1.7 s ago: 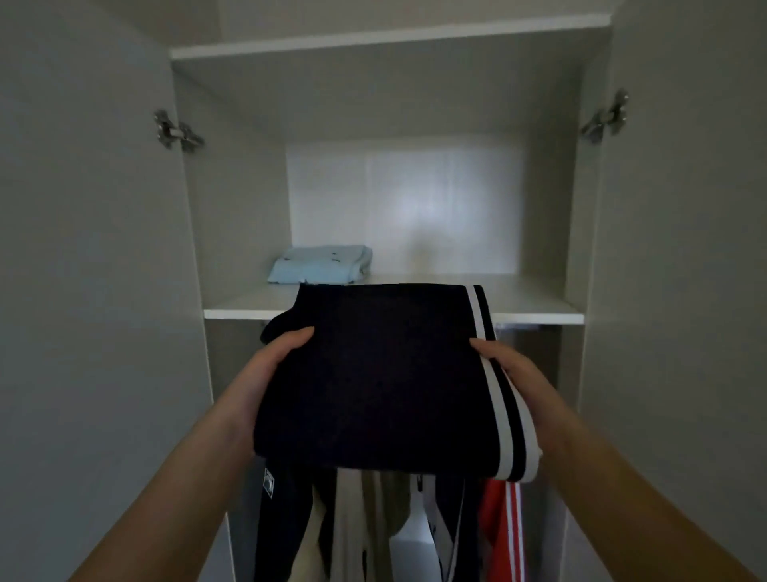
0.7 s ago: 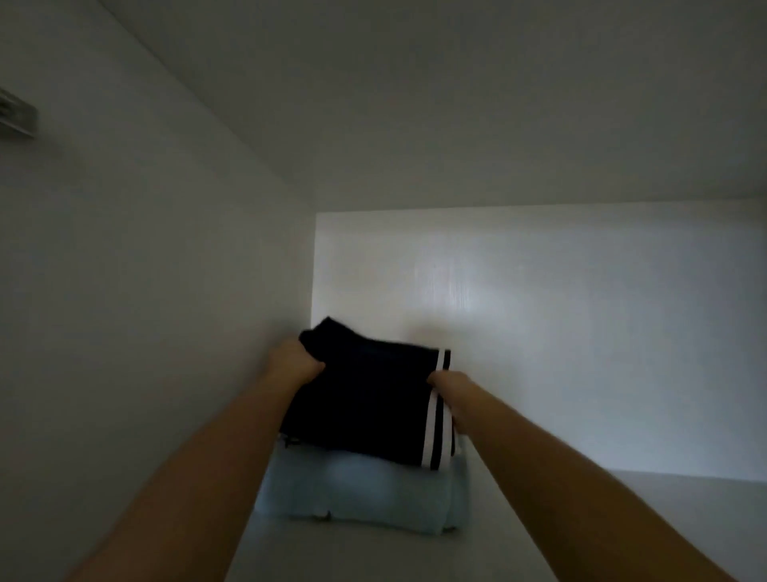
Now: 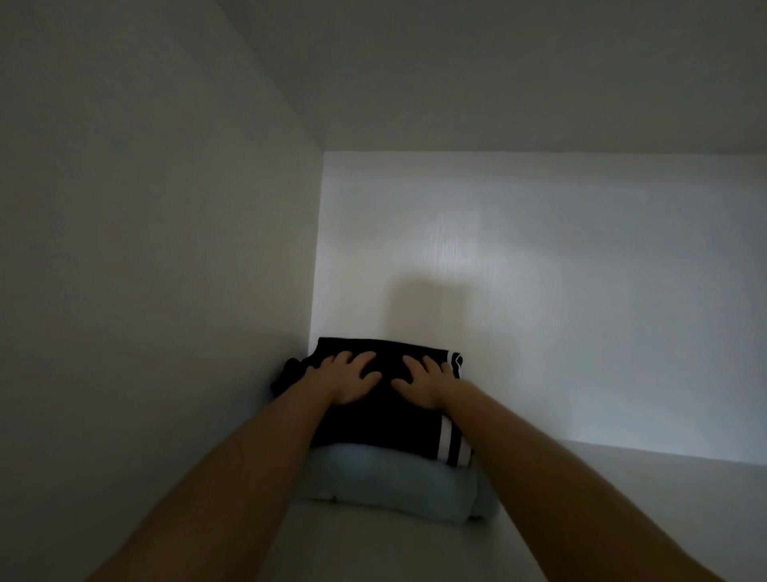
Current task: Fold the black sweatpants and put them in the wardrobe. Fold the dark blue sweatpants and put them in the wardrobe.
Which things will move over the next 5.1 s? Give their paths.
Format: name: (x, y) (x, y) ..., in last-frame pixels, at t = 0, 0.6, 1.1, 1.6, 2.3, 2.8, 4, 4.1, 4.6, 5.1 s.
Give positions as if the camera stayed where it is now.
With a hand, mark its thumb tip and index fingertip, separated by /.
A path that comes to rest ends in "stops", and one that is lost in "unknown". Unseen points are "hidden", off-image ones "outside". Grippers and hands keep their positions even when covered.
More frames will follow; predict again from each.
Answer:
black sweatpants with white stripes: (381, 406) (357, 422) hidden hidden hidden hidden hidden hidden hidden hidden
left hand: (378, 373)/(370, 351) (755, 391)/(682, 335) unknown
right hand: (391, 380)/(407, 355) outside unknown

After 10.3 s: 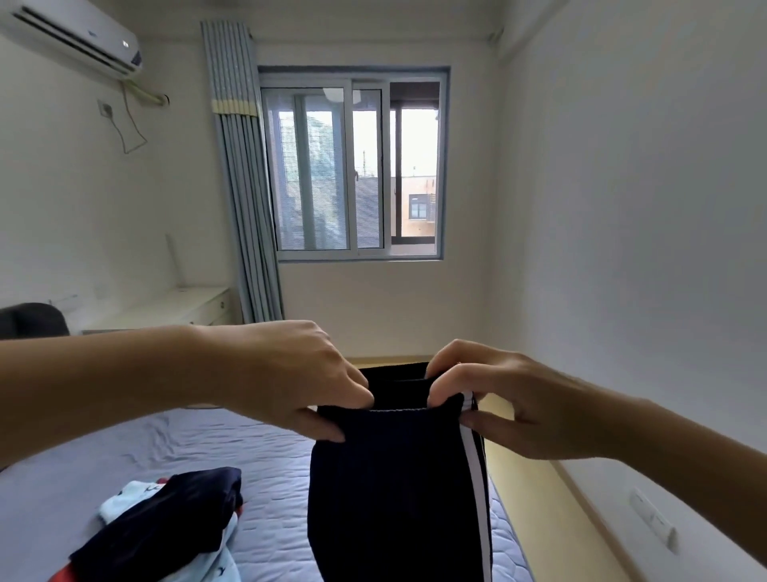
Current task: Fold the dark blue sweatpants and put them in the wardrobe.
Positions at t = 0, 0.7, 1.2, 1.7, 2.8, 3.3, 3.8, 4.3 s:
dark blue sweatpants with white stripes: (399, 486) (339, 461) (354, 416) (388, 346) (368, 339) outside outside outside
left hand: (351, 438)/(340, 409) (336, 359)/(337, 351) (330, 355)/(306, 351) (334, 252)/(328, 248) (345, 267)/(343, 262) outside outside outside
right hand: (455, 408)/(425, 401) (430, 445)/(396, 433) (422, 347)/(412, 352) (443, 250)/(434, 250) (404, 268)/(393, 257) outside outside outside

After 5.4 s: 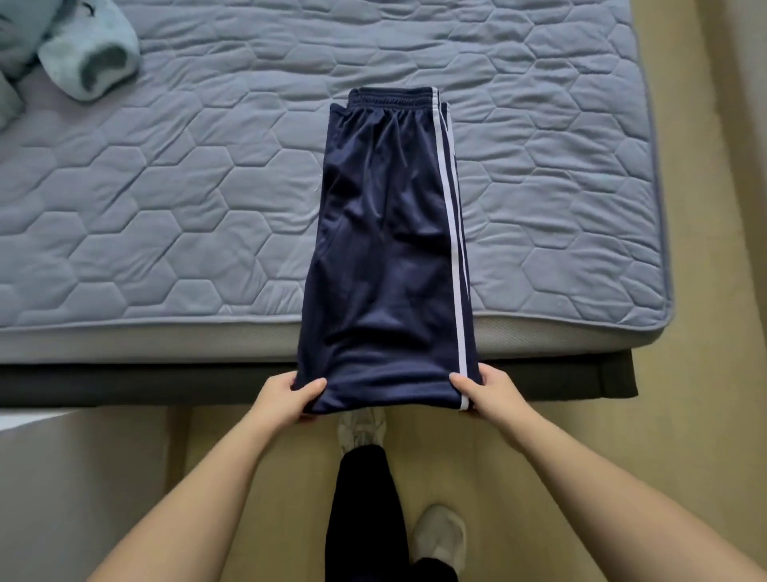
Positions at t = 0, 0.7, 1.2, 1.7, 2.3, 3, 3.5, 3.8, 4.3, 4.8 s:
dark blue sweatpants with white stripes: (387, 258) (393, 308) (386, 254) (388, 273) (388, 264) hidden hidden hidden hidden hidden
left hand: (325, 381)/(325, 384) (245, 388)/(279, 368) (344, 202)/(321, 160) (382, 244)/(376, 199) (341, 226)/(334, 251) unknown
right hand: (449, 375)/(448, 375) (543, 359)/(513, 365) (426, 215)/(449, 170) (415, 246)/(429, 207) (445, 248)/(440, 269) unknown

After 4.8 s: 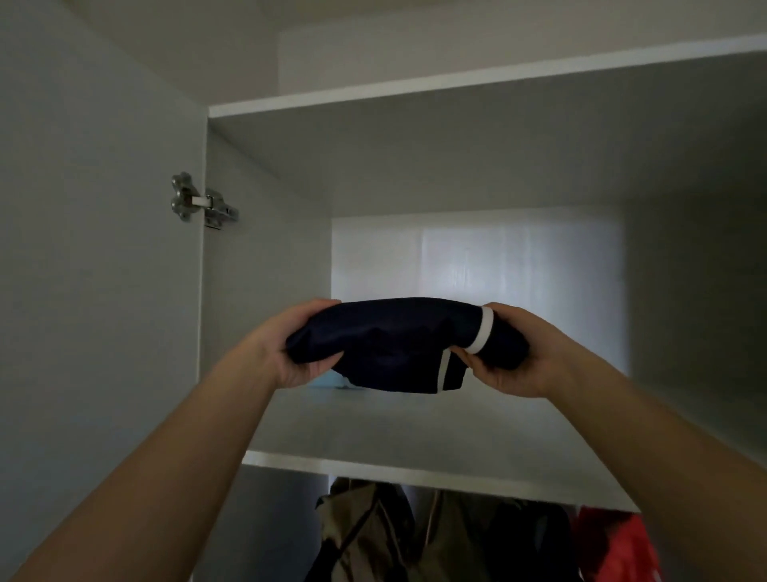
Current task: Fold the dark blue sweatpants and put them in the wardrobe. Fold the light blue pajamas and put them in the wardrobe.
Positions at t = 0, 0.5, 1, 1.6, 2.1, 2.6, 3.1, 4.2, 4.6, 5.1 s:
dark blue sweatpants with white stripes: (405, 340) (364, 290) (369, 330) (370, 338) (370, 339) (343, 322) hidden hidden hidden hidden
left hand: (345, 308)/(346, 325) (339, 291)/(338, 299) (341, 322)/(334, 311) (373, 328)/(369, 315) (373, 328)/(370, 315) (432, 299)/(431, 291) unknown
right hand: (467, 324)/(456, 329) (395, 298)/(398, 304) (389, 326)/(406, 320) (379, 334)/(394, 320) (379, 333)/(394, 320) (468, 322)/(467, 307) unknown

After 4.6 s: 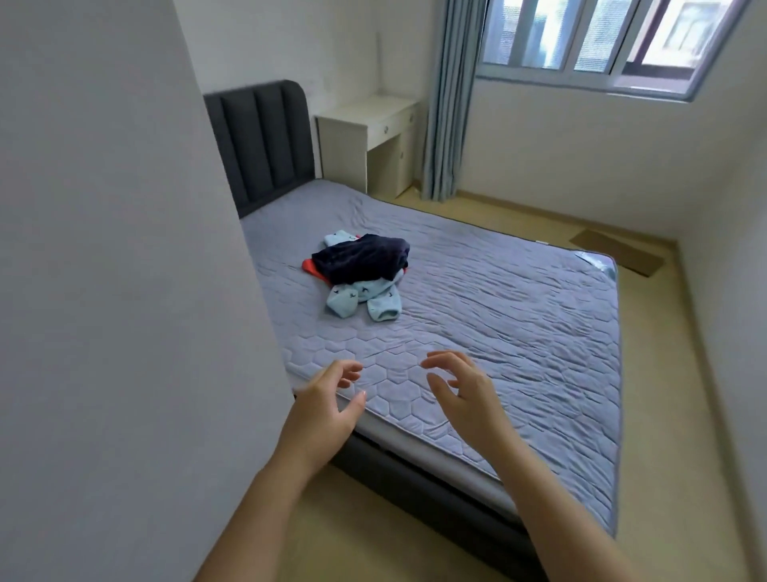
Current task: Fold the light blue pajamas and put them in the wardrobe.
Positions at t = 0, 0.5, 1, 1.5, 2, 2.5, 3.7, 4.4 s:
light blue patterned pajamas: (366, 295) (366, 295) (366, 295) (364, 297) (375, 322) (385, 362) (375, 313) (393, 318)
dark navy velvet garment: (362, 258) (362, 258) (362, 258) (362, 258) (372, 284) (384, 323) (275, 309) (275, 309)
left hand: (365, 393)/(366, 368) (382, 331)/(372, 315) (365, 321)/(360, 296) (349, 314)/(354, 310) (366, 348)/(373, 344) (374, 388)/(374, 385) (306, 322)/(305, 312) (396, 329)/(384, 307)
right hand: (428, 376)/(419, 368) (424, 323)/(423, 303) (393, 332)/(391, 306) (387, 317)/(386, 317) (398, 342)/(399, 343) (412, 378)/(414, 379) (359, 322)/(359, 313) (410, 312)/(410, 306)

